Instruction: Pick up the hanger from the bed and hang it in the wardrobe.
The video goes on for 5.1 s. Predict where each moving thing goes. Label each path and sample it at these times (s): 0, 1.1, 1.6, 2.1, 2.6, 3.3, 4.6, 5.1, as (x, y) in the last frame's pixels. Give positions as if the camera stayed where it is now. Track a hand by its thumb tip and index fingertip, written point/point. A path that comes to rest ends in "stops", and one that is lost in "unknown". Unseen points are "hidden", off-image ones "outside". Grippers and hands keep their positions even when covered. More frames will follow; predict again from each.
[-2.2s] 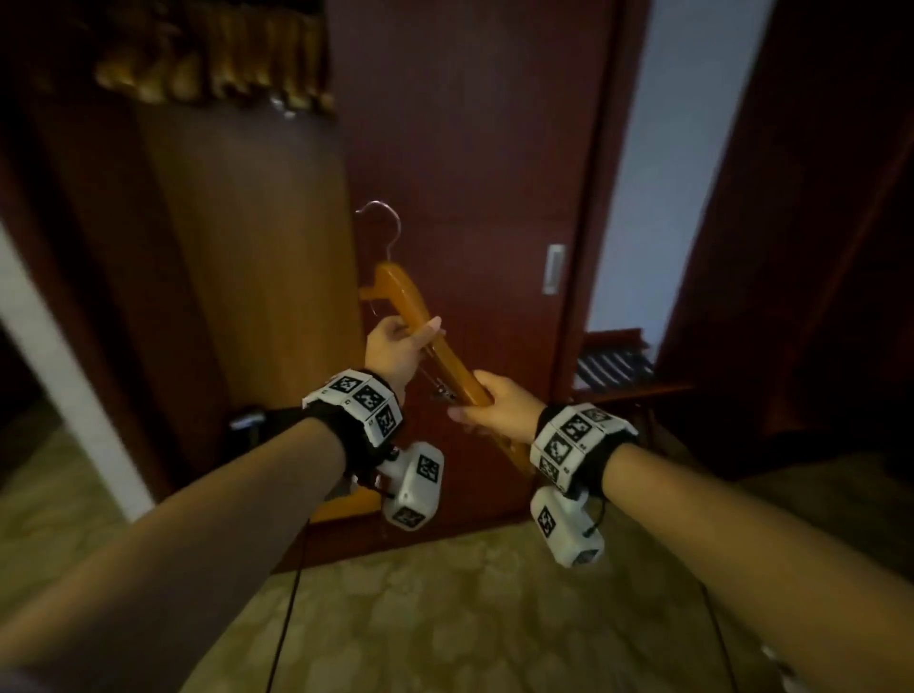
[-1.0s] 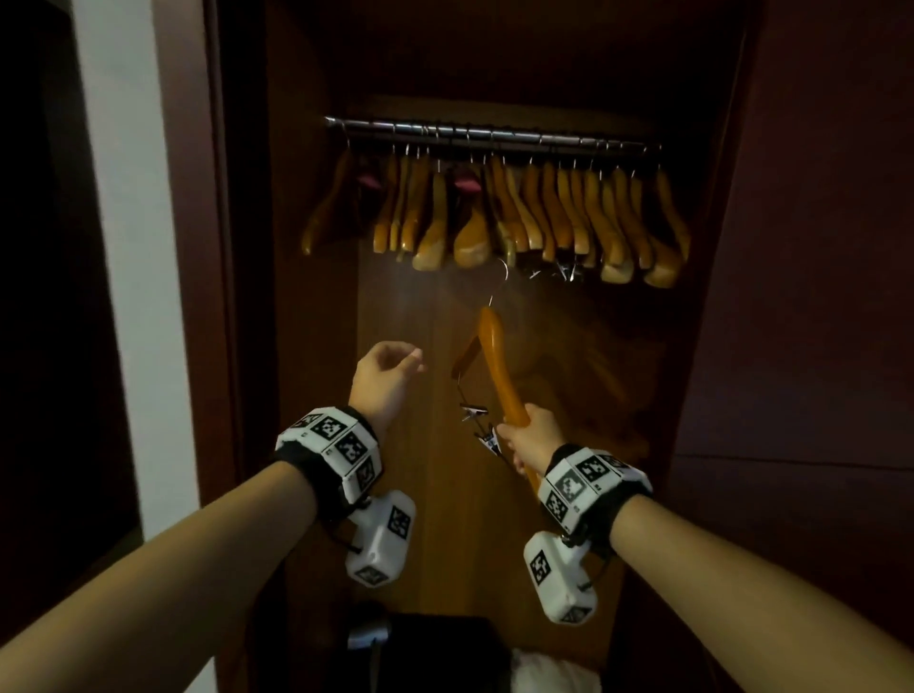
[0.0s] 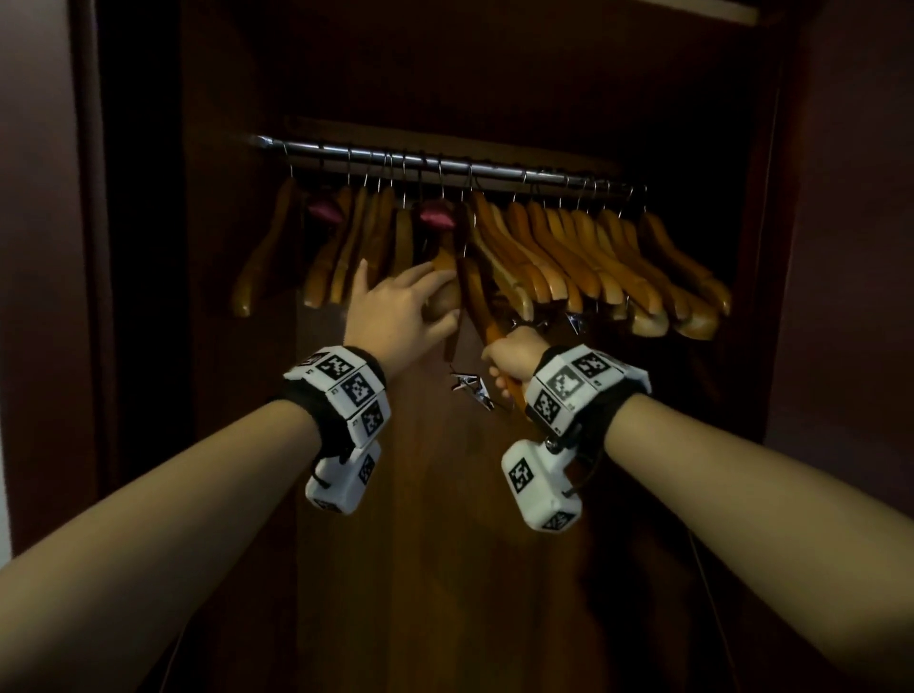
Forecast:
wooden hanger with metal clips: (478, 303) (459, 234) (470, 231) (496, 236) (489, 228) (483, 236) (466, 219) (458, 234)
left hand: (456, 307)/(451, 265) (424, 301)/(420, 260) (432, 308)/(423, 270) stops
right hand: (487, 356)/(487, 363) (472, 284)/(469, 293) (477, 276)/(480, 275) (504, 290)/(505, 297) (495, 272)/(494, 281) (507, 301)/(503, 293) (470, 262)/(469, 273) (464, 272)/(467, 283)

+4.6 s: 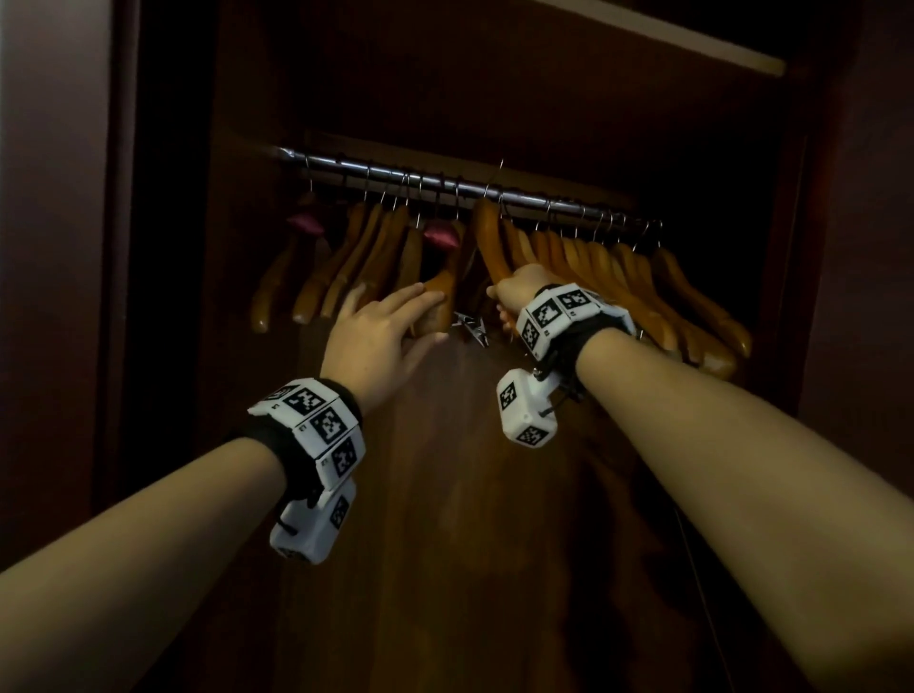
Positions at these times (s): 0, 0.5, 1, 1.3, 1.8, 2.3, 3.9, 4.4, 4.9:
wooden hanger with metal clips: (490, 246) (481, 258) (478, 266) (484, 284) (521, 308) stops
left hand: (445, 330)/(436, 294) (445, 333)/(439, 296) (443, 331)/(436, 293) (453, 335)/(444, 299) (811, 440)/(795, 412) unknown
right hand: (489, 288)/(487, 299) (481, 297)/(484, 308) (463, 297)/(480, 312) (472, 320)/(507, 319) outside/(911, 477) unknown

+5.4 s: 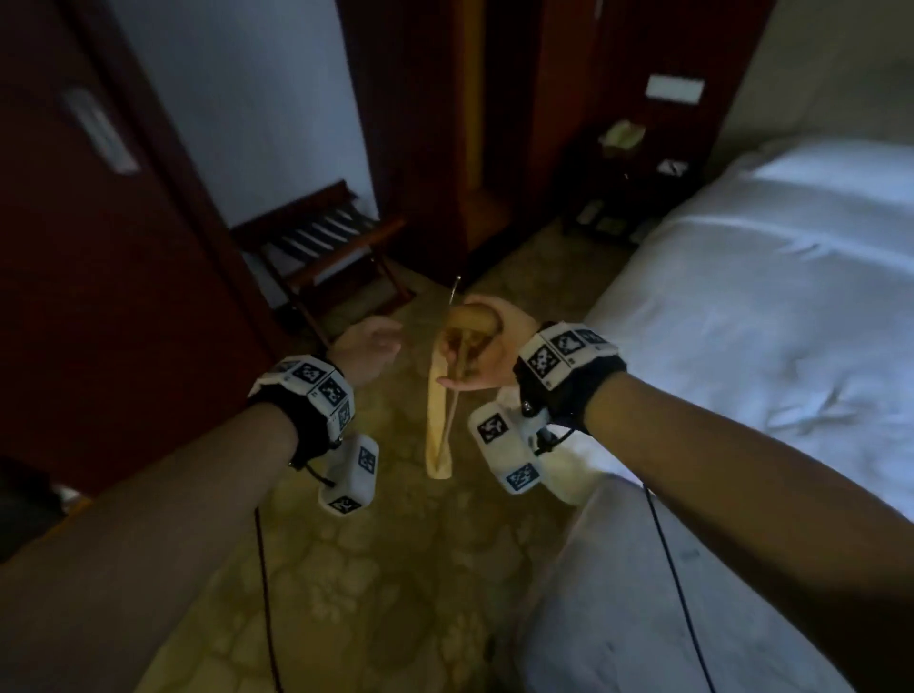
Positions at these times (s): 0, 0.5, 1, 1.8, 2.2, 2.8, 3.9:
light wooden hanger with trouser bar: (454, 357) outside outside outside outside outside outside
left hand: (398, 349)/(404, 330) outside outside outside outside outside outside
right hand: (460, 299)/(451, 327) outside outside outside outside outside outside

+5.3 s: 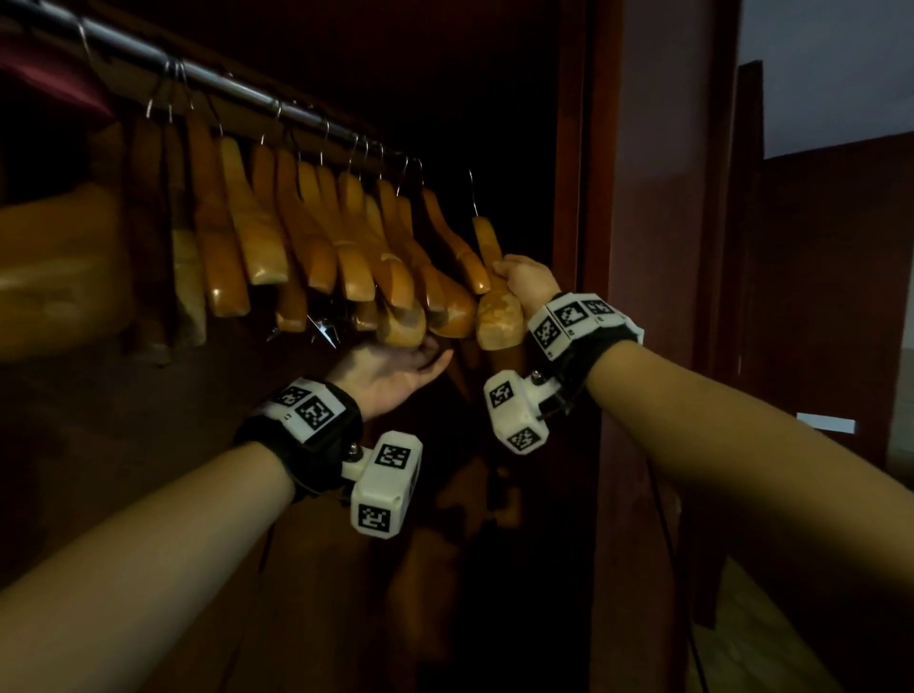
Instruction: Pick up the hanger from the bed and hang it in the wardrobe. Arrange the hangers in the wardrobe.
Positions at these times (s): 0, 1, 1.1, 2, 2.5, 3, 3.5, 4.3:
light wooden hanger with trouser bar: (493, 279) (473, 255) (474, 258) (511, 297) stops
left hand: (428, 335)/(421, 320) (421, 332)/(423, 326) (427, 332)/(432, 323) (307, 353)/(336, 343) (207, 180)/(214, 180) unknown
right hand: (490, 267)/(497, 260) (464, 247)/(467, 255) (464, 242)/(462, 256) (386, 230)/(382, 211) (363, 241)/(355, 207) outside outside outside

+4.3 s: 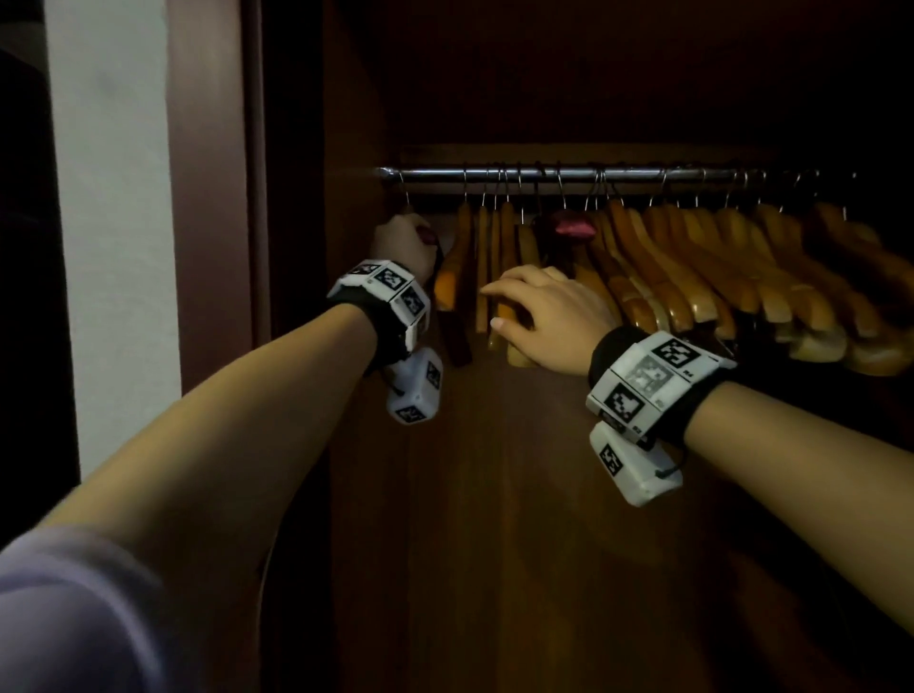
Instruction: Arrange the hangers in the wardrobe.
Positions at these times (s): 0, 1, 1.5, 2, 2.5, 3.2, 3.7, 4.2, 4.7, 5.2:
red padded satin hanger: (431, 250) (507, 508) (545, 508) (519, 467) (410, 365) (420, 219) (424, 227) (414, 244) stops
red padded satin hanger: (573, 229) (573, 229) (573, 229) (573, 229) (573, 229) (573, 229) (573, 229) (573, 229) (573, 229) (559, 211)
left hand: (425, 242)/(431, 229) (433, 441)/(414, 419) (559, 503)/(578, 529) (481, 445)/(502, 459) (391, 367)/(414, 379) (329, 289)/(346, 307) (334, 295)/(343, 311) (366, 272)/(372, 283) (454, 275)/(452, 260) (429, 274)/(431, 263)
right hand: (492, 312)/(480, 280) (565, 597)/(564, 578) (610, 586)/(614, 538) (580, 508)/(566, 455) (424, 386)/(409, 341) (458, 222)/(450, 183) (465, 234)/(460, 194) (524, 229)/(526, 178) (559, 250)/(566, 187) (563, 222)/(555, 183)

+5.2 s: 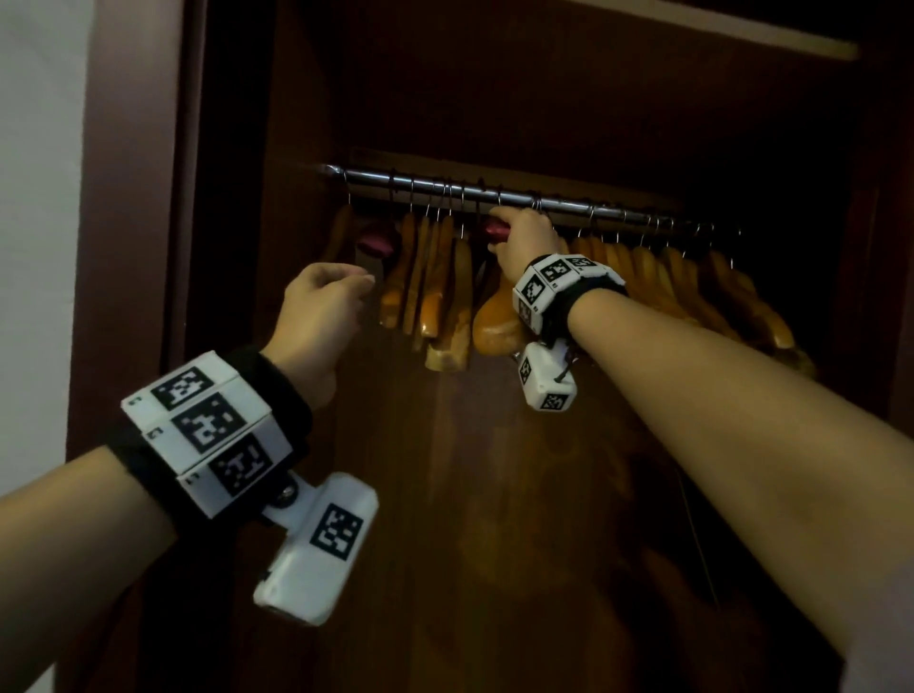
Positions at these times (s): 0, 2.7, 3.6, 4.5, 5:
red padded satin hanger: (496, 229) (509, 244) (511, 243) (476, 296) (453, 478)
left hand: (364, 273)/(368, 263) (449, 358)/(466, 308) (412, 302)/(435, 273) (399, 270)/(426, 242) (446, 362)/(443, 341)
right hand: (499, 240)/(495, 203) (534, 239)/(533, 233) (547, 242)/(524, 221) (510, 267)/(493, 250) (470, 323)/(461, 328)

